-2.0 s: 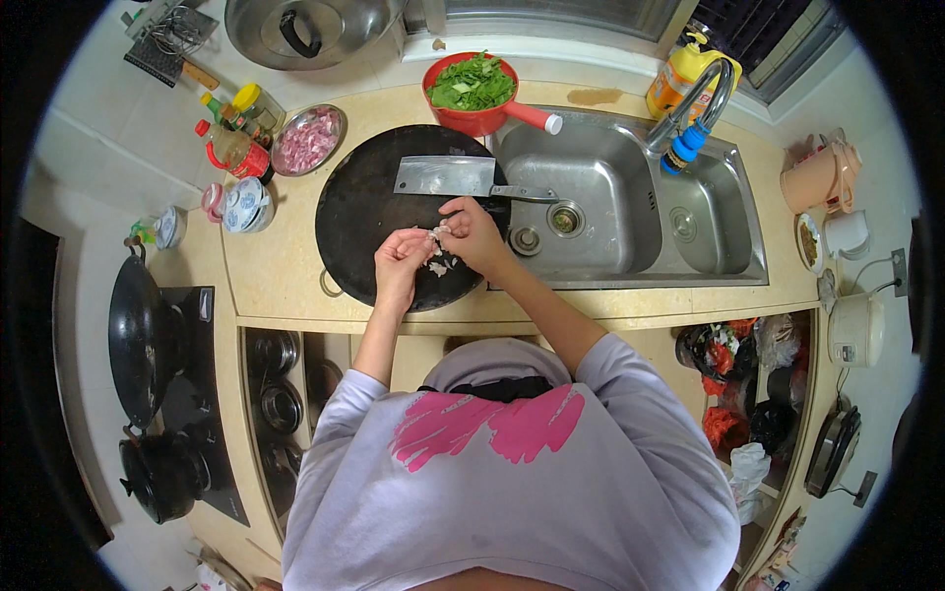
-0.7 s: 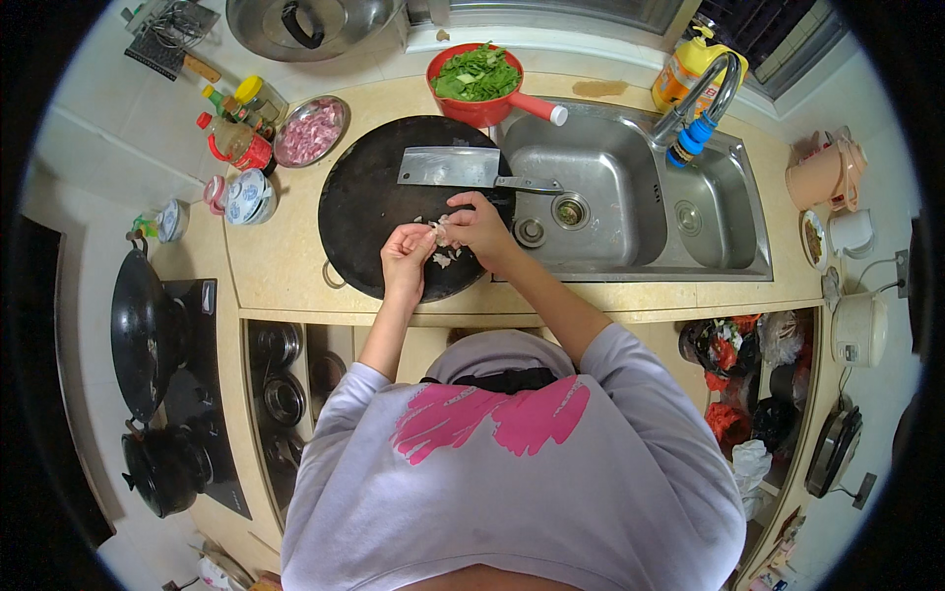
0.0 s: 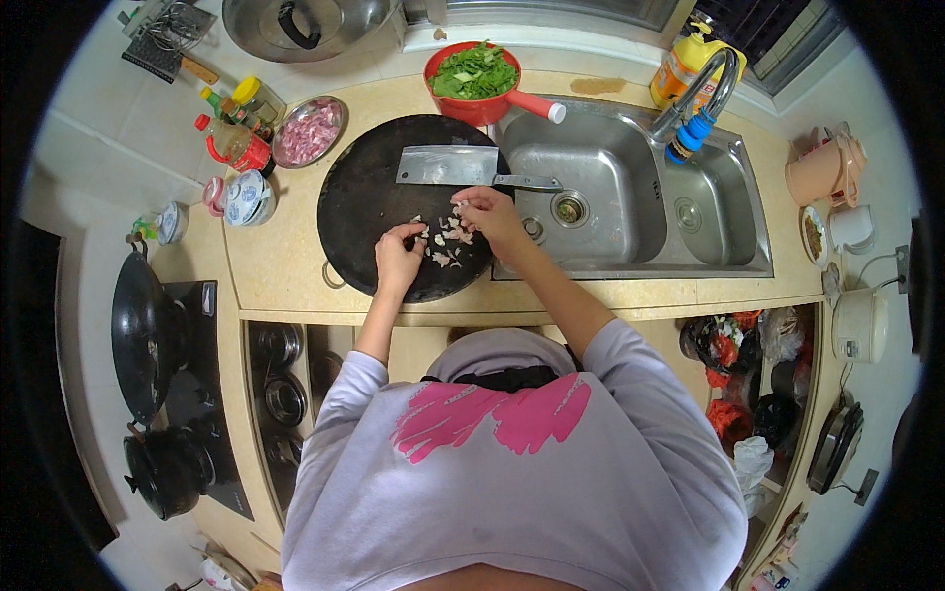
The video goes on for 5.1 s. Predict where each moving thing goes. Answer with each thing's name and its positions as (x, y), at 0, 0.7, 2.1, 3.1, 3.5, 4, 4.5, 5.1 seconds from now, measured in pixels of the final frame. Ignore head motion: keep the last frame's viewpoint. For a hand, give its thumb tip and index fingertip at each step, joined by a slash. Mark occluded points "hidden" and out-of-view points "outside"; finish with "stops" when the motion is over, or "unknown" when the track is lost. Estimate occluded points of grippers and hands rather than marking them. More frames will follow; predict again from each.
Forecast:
small garlic clove: hidden (444, 248) (430, 232) (433, 235) stops
left hand: (418, 239)/(421, 228) (439, 259)/(442, 244) (425, 236)/(425, 230) (421, 237)/(427, 231) (429, 239)/(429, 234) (430, 236)/(431, 228) (428, 237)/(433, 239) (433, 237)/(437, 233)
right hand: (461, 210)/(457, 202) (464, 237)/(468, 232) (437, 238)/(441, 221) (438, 235)/(447, 215) (444, 231)/(450, 208) (443, 231)/(450, 212) stops

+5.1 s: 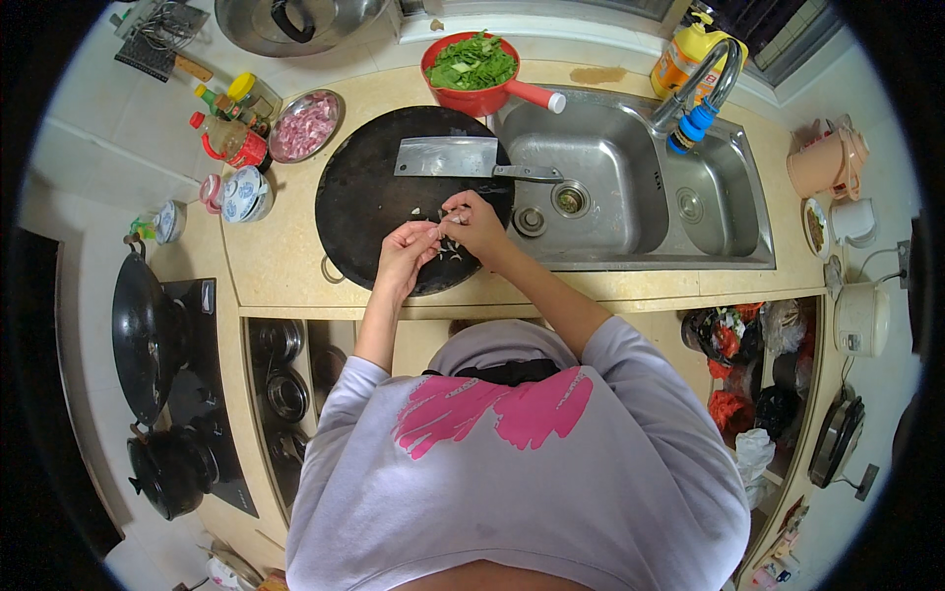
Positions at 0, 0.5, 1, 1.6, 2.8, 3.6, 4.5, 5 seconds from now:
bunch of papery garlic skins: (458, 219) (459, 217) (469, 210) hidden hidden (475, 210) (485, 220) hidden
left hand: (432, 229)/(436, 226) (435, 232)/(437, 226) (426, 239)/(431, 228) (443, 242)/(441, 237) (432, 216)/(430, 212) (445, 219)/(448, 212) (446, 224)/(447, 212) (457, 222)/(454, 196)
right hand: (441, 226)/(447, 209) (443, 226)/(447, 210) (460, 217)/(459, 206) (471, 225)/(470, 218) (474, 224)/(475, 212) (458, 220)/(460, 201) (473, 205)/(471, 202) (465, 212)/(472, 202)

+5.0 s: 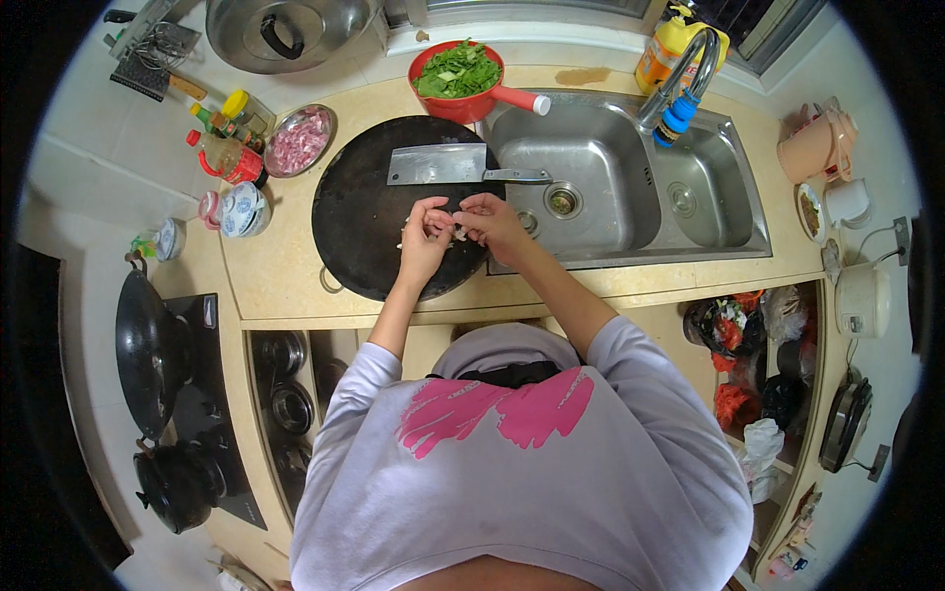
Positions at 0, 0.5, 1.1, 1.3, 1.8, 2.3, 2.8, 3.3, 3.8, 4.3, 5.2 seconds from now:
bunch of papery garlic skins: hidden hidden hidden hidden (459, 217) (461, 219) (458, 219) (456, 222) (462, 216) (462, 214) (509, 212)
left hand: (451, 227)/(446, 202) (449, 236)/(448, 202) (446, 227)/(445, 217) (433, 219)/(431, 219) (424, 227)/(427, 218) (428, 228)/(431, 222) (420, 224)/(422, 226) (424, 224)/(430, 219) (429, 227)/(431, 223) (428, 225)/(430, 219) (427, 236)/(426, 224)
right hand: (458, 217)/(464, 207) (458, 219)/(459, 208) (466, 223)/(466, 209) (468, 224)/(465, 210) (436, 228)/(439, 211) (441, 227)/(445, 208) (439, 225)/(445, 204) (436, 231)/(444, 202) (440, 224)/(450, 196) (441, 223)/(450, 196) (492, 219)/(497, 203)

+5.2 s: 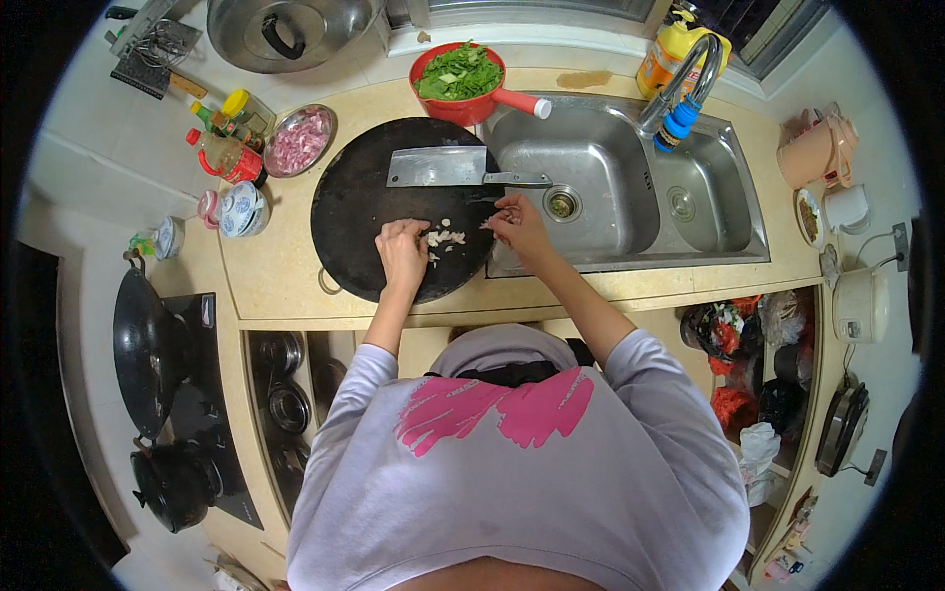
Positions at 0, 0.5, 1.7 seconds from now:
bunch of papery garlic skins: (508, 216) (486, 219) (449, 226)
right hand: (491, 223)/(496, 207) (468, 228)/(474, 210) (432, 231)/(437, 201)

